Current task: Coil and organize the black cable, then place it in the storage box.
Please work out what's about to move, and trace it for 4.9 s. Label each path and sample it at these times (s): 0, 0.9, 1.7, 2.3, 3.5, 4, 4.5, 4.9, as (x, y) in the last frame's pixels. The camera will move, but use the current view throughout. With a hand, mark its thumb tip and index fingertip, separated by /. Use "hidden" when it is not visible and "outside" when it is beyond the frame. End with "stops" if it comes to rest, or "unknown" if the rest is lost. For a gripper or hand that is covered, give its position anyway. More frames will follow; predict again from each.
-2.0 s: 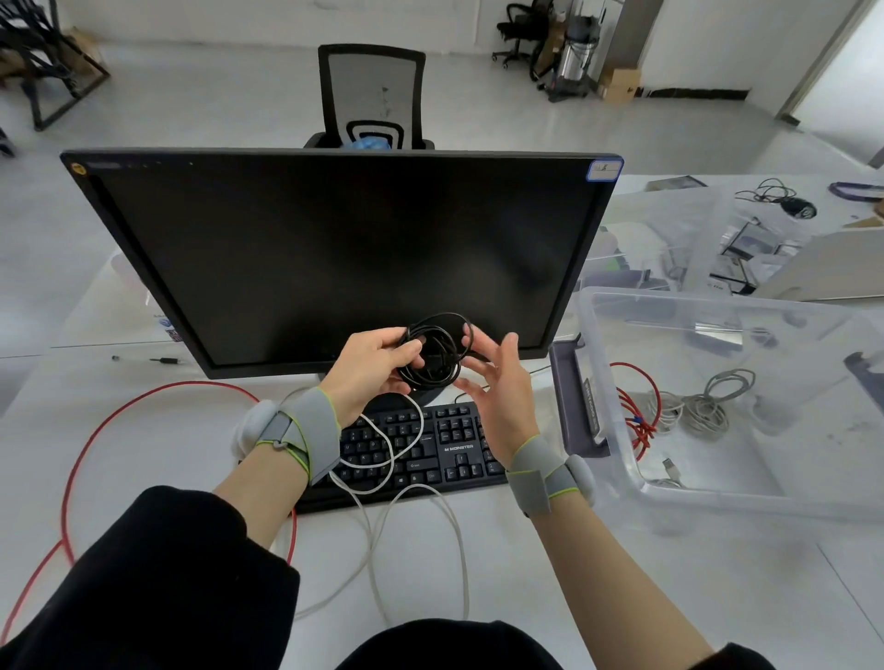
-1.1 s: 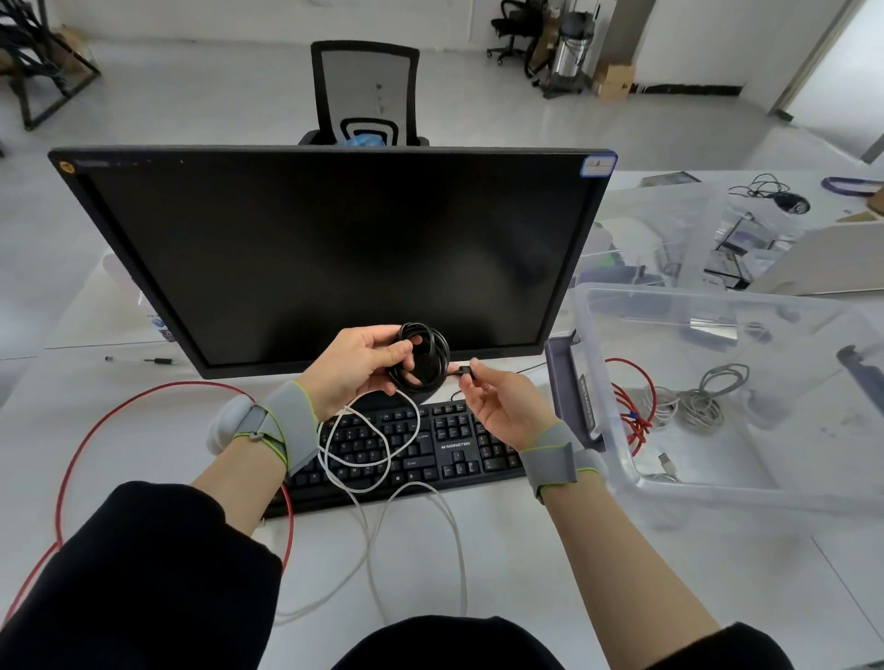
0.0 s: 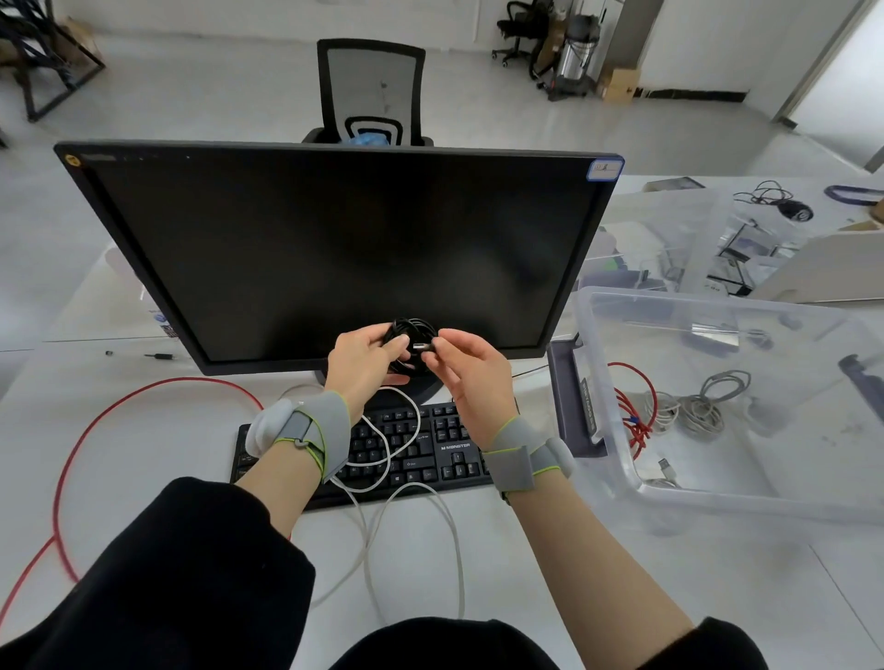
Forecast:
black USB cable: (412, 345) (429, 357) (424, 364) (423, 359) (483, 351) (651, 351) (747, 397) (708, 434)
left hand: (401, 337)/(408, 332) (421, 344)/(431, 339) (419, 363)/(418, 355) (429, 360)/(418, 350) (475, 352)/(480, 350) (638, 353)/(643, 351) (720, 396)/(706, 398) (681, 429)/(674, 423)
right hand: (434, 342)/(436, 333) (427, 363)/(436, 354) (441, 359)/(439, 348) (454, 356)/(434, 343) (543, 303)/(535, 320) (685, 297)/(672, 315) (733, 352)/(746, 360) (706, 435)/(709, 429)

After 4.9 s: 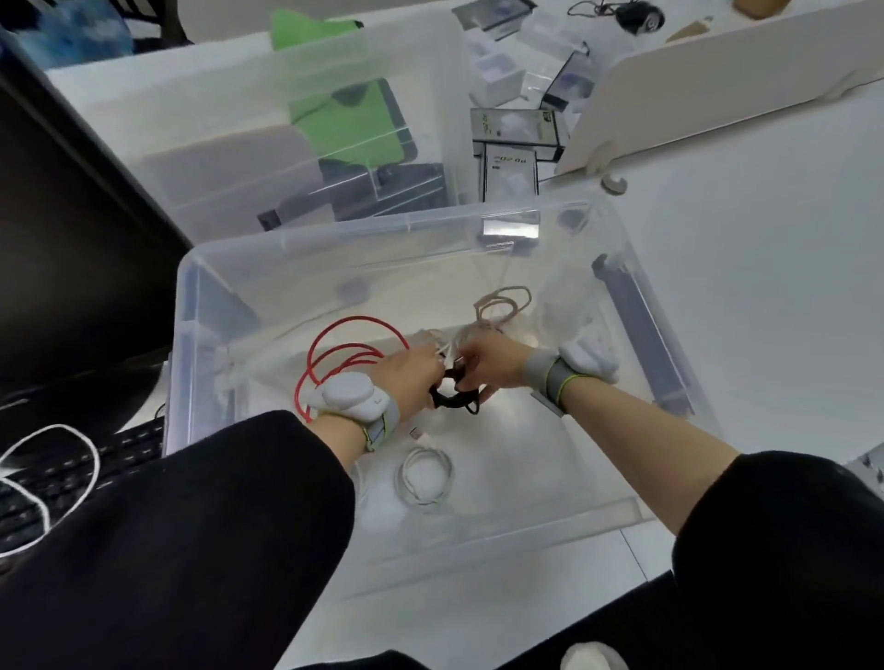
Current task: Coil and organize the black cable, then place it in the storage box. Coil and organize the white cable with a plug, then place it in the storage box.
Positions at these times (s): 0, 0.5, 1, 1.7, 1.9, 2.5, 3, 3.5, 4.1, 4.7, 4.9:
black USB cable: (454, 391) (453, 409) (447, 410) (437, 415) stops
white cable with plug: (48, 483) (48, 483) (48, 483) (48, 483) (48, 483) (66, 546) (62, 537) outside outside outside outside
left hand: (431, 388)/(433, 375) (424, 392)/(432, 389) (426, 392)/(421, 394) (251, 298)/(260, 285) (9, 329)/(36, 322) outside outside outside outside unknown
right hand: (462, 386)/(462, 380) (465, 409)/(462, 400) (462, 398)/(461, 399) (338, 296)/(344, 296) (114, 285)/(131, 272) outside/(23, 523) outside outside outside outside unknown

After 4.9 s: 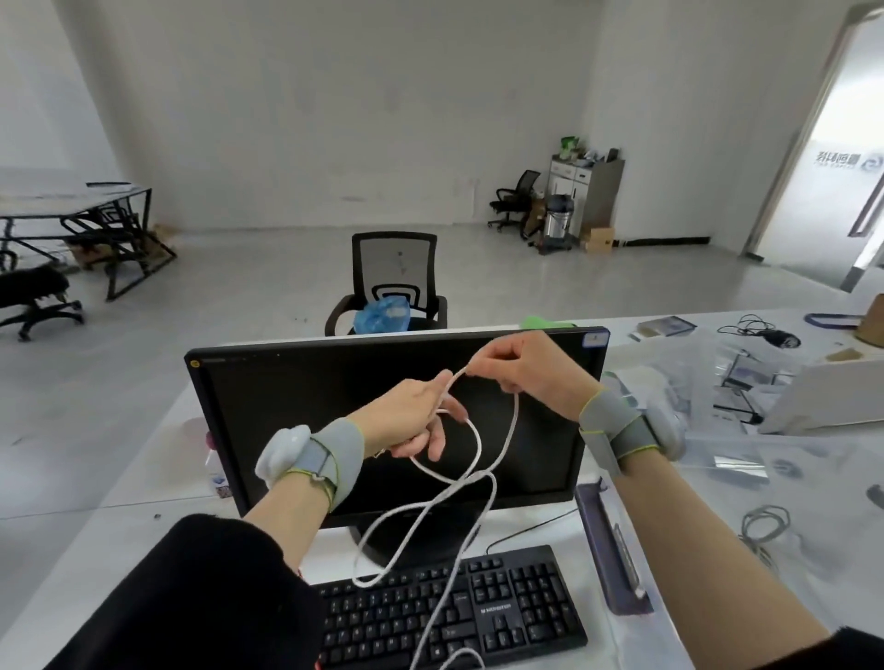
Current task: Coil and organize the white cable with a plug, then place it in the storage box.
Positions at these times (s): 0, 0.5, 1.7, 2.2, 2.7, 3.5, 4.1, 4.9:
white cable with plug: (456, 483) (442, 413) (441, 384) (446, 401) (420, 396) (400, 396) (423, 333) (410, 411)
left hand: (448, 367)/(466, 411) (413, 277)/(386, 241) (388, 295)/(375, 319) (363, 277)/(359, 292) (347, 238)/(344, 266) (375, 276)/(377, 298) (385, 313)/(383, 344) (426, 396)/(430, 346)
right hand: (466, 362)/(461, 372) (422, 425)/(418, 451) (484, 445)/(469, 439) (509, 433)/(494, 457) (523, 485)/(539, 500) (398, 426)/(389, 447) (495, 414)/(476, 427) (428, 423)/(423, 436)

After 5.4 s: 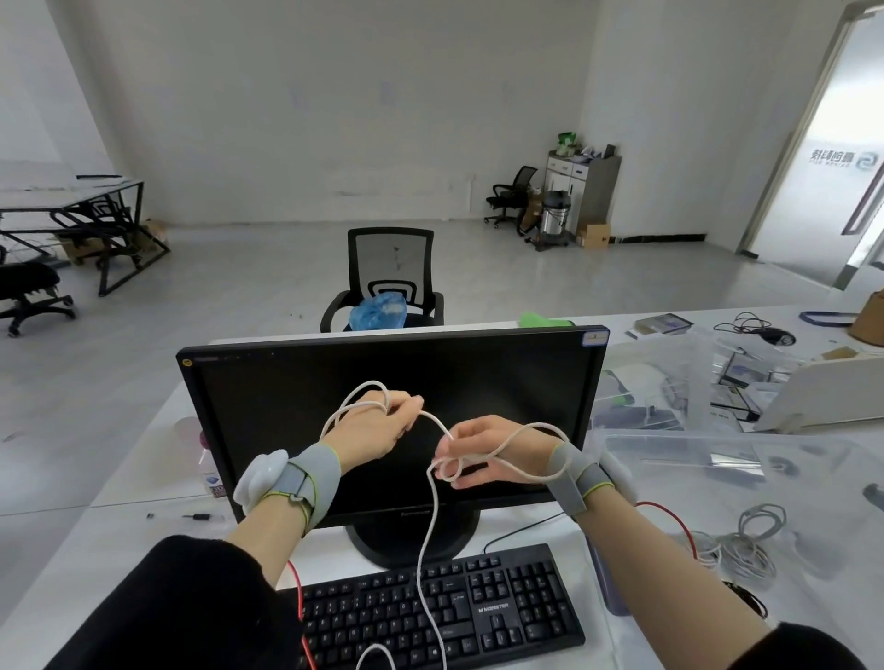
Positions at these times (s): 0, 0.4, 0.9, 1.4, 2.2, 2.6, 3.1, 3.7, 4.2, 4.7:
white cable with plug: (421, 421) (418, 404) (344, 385) (370, 377) (343, 349) (337, 361) (411, 448) (424, 464) (423, 463) (414, 472)
left hand: (422, 395)/(406, 425) (413, 388)/(410, 402) (290, 350)/(303, 362) (356, 319)/(363, 343) (320, 302)/(322, 322) (325, 337)/(319, 364) (423, 481)/(449, 496) (469, 499)/(476, 521) (436, 466)/(453, 479) (419, 470)/(426, 477)
right hand: (435, 451)/(436, 460) (454, 389)/(440, 443) (506, 447)/(521, 465) (488, 447)/(487, 469) (427, 448)/(437, 478) (467, 423)/(463, 435) (432, 447)/(421, 445) (423, 420)/(384, 442) (433, 422)/(430, 465) (415, 484)/(418, 475)

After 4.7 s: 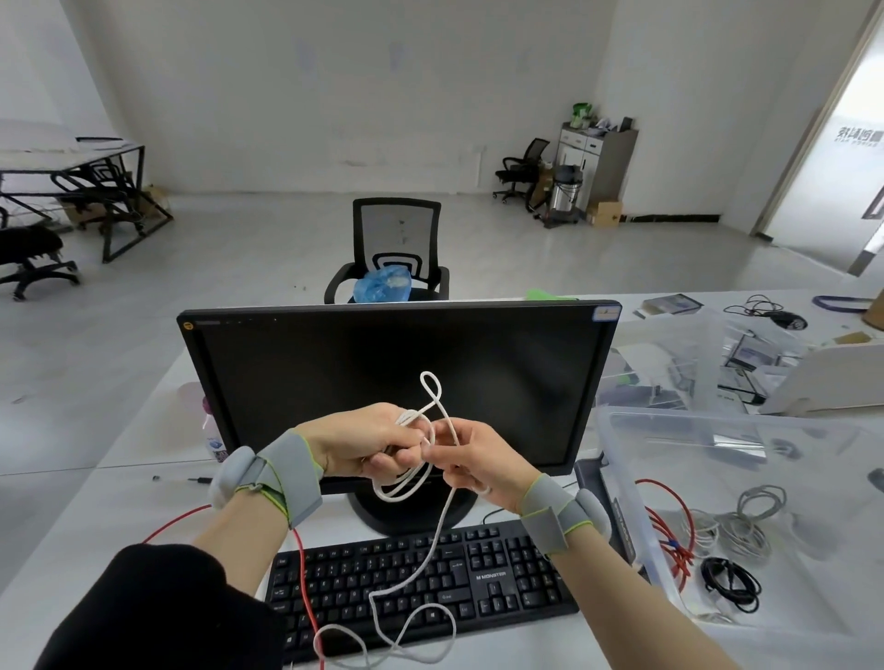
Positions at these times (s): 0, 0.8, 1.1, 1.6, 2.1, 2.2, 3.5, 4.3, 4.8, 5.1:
white cable with plug: (417, 442) (409, 419) (409, 400) (383, 247) (432, 55) (426, 40) (426, 56) (447, 188) (368, 37) outside
left hand: (422, 440)/(429, 447) (404, 377)/(398, 412) (400, 363)/(394, 398) (364, 206)/(367, 244) (471, 19)/(453, 72) (462, 1)/(442, 58) outside (484, 185)/(457, 225) (411, 14)/(410, 78) outside/(371, 14)
right hand: (418, 454)/(420, 445) (464, 420)/(460, 433) (499, 413)/(497, 419) (472, 307)/(462, 320) (452, 148)/(444, 159) (471, 119)/(450, 132) (529, 219)/(512, 223) (499, 220)/(496, 208) (550, 52)/(552, 87) (531, 38)/(546, 53)

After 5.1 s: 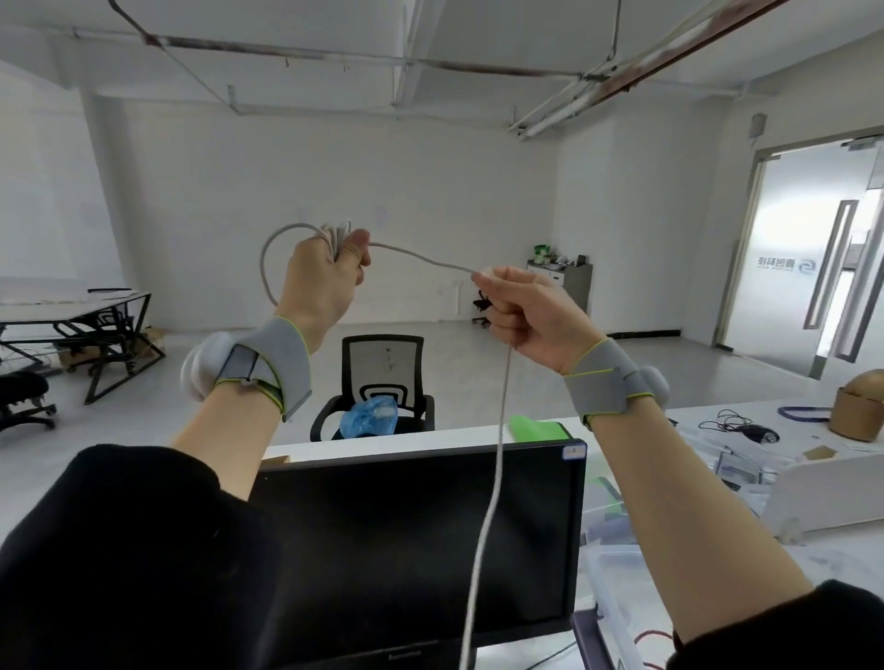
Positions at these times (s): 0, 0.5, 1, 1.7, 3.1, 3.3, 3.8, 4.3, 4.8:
white cable with plug: (331, 249) (431, 332) (372, 367) (373, 381) (379, 437) (409, 442) (401, 406) (384, 410) (423, 446)
left hand: (359, 224)/(361, 263) (443, 296)/(482, 322) (404, 374)/(402, 332) (406, 344)/(412, 301) (426, 419)/(429, 476) (446, 434)/(480, 444) (448, 404)/(427, 362) (425, 414)/(413, 371) (443, 420)/(480, 432)
right hand: (473, 274)/(485, 284) (488, 288)/(479, 308) (414, 421)/(417, 436) (422, 442)/(405, 461) (486, 395)/(494, 415) (480, 400)/(480, 425) (457, 455)/(463, 479) (440, 464)/(436, 496) (469, 429)/(467, 449)

